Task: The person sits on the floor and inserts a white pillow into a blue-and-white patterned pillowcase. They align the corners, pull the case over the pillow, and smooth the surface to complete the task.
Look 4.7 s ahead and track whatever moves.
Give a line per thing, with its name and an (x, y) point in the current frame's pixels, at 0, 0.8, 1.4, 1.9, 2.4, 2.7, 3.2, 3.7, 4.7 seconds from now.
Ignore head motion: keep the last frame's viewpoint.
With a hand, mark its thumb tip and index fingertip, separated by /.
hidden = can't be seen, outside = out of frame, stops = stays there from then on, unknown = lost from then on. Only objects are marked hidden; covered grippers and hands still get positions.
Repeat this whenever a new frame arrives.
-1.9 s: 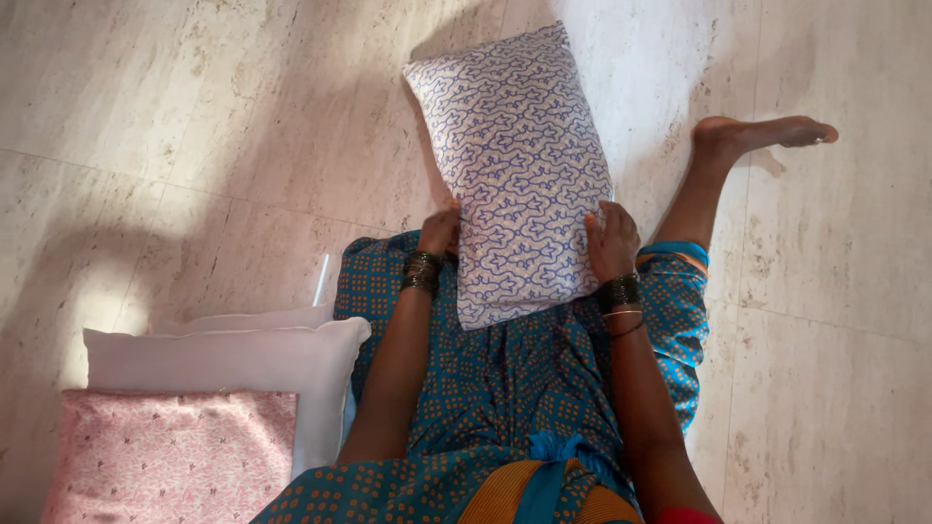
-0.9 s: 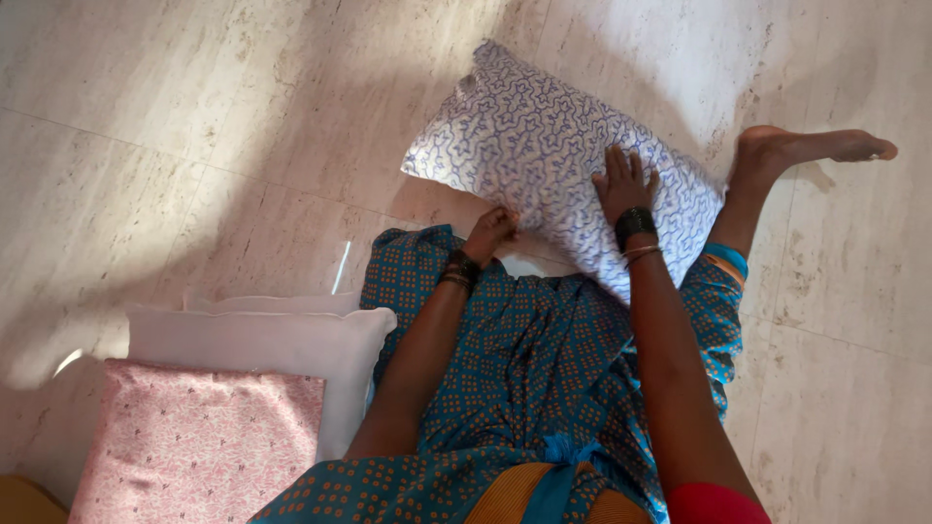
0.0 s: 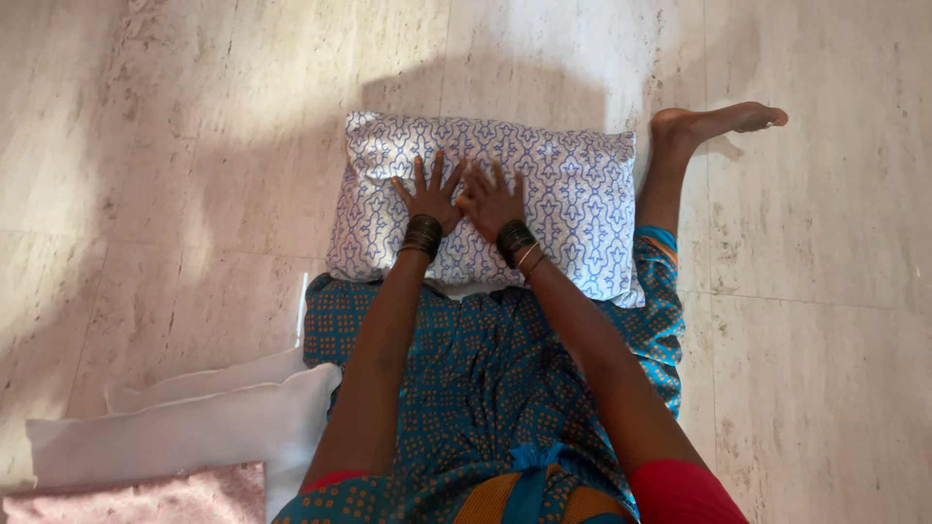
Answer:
pillow in blue-and-white patterned pillowcase: (486, 204) (475, 206) (485, 208) (481, 202) (517, 201) (502, 186) (508, 191) (498, 191) (495, 199)
left hand: (469, 195)/(461, 161) (453, 197)/(442, 167) (417, 202)/(392, 176) (389, 193)/(368, 194) (368, 197)/(366, 178) (363, 183)/(355, 174) (384, 203)/(369, 204) (381, 202)/(364, 201) (382, 207)/(375, 212)
right hand: (467, 196)/(476, 165) (538, 198)/(563, 178) (546, 219)/(572, 193) (594, 206)/(592, 201) (674, 193)/(665, 171) (633, 203)/(632, 188) (431, 219)/(437, 184) (578, 183)/(608, 167) (422, 212)/(428, 182)

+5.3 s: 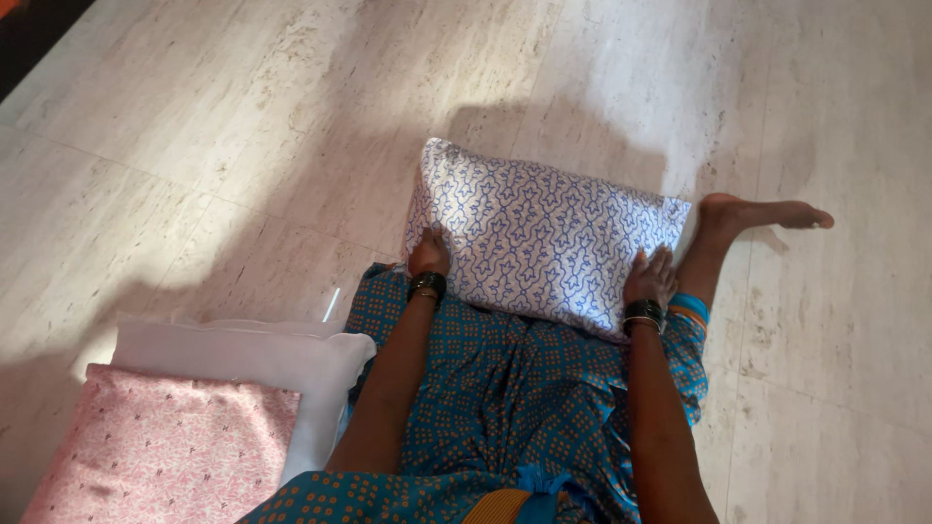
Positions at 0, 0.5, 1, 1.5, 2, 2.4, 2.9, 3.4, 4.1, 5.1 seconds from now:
pillow in blue-and-white patterned pillowcase: (542, 242) (547, 244) (541, 244) (546, 241) (532, 238) (548, 243) (532, 214) (529, 214) (575, 214) (575, 218)
left hand: (438, 231)/(432, 235) (439, 234)/(432, 239) (438, 237)/(430, 241) (432, 238)/(424, 243) (434, 236)/(427, 242) (419, 226)/(422, 233) (407, 226)/(411, 230) (408, 224)/(414, 229) (476, 236)/(475, 249) (464, 244)/(444, 230)
right hand: (637, 247)/(666, 238) (464, 266)/(481, 235) (617, 261)/(650, 257) (473, 240)/(480, 210) (650, 218)/(670, 207) (514, 269)/(531, 240) (670, 255)/(684, 242) (678, 271)/(691, 264) (529, 247)/(545, 218) (535, 284)/(541, 279)

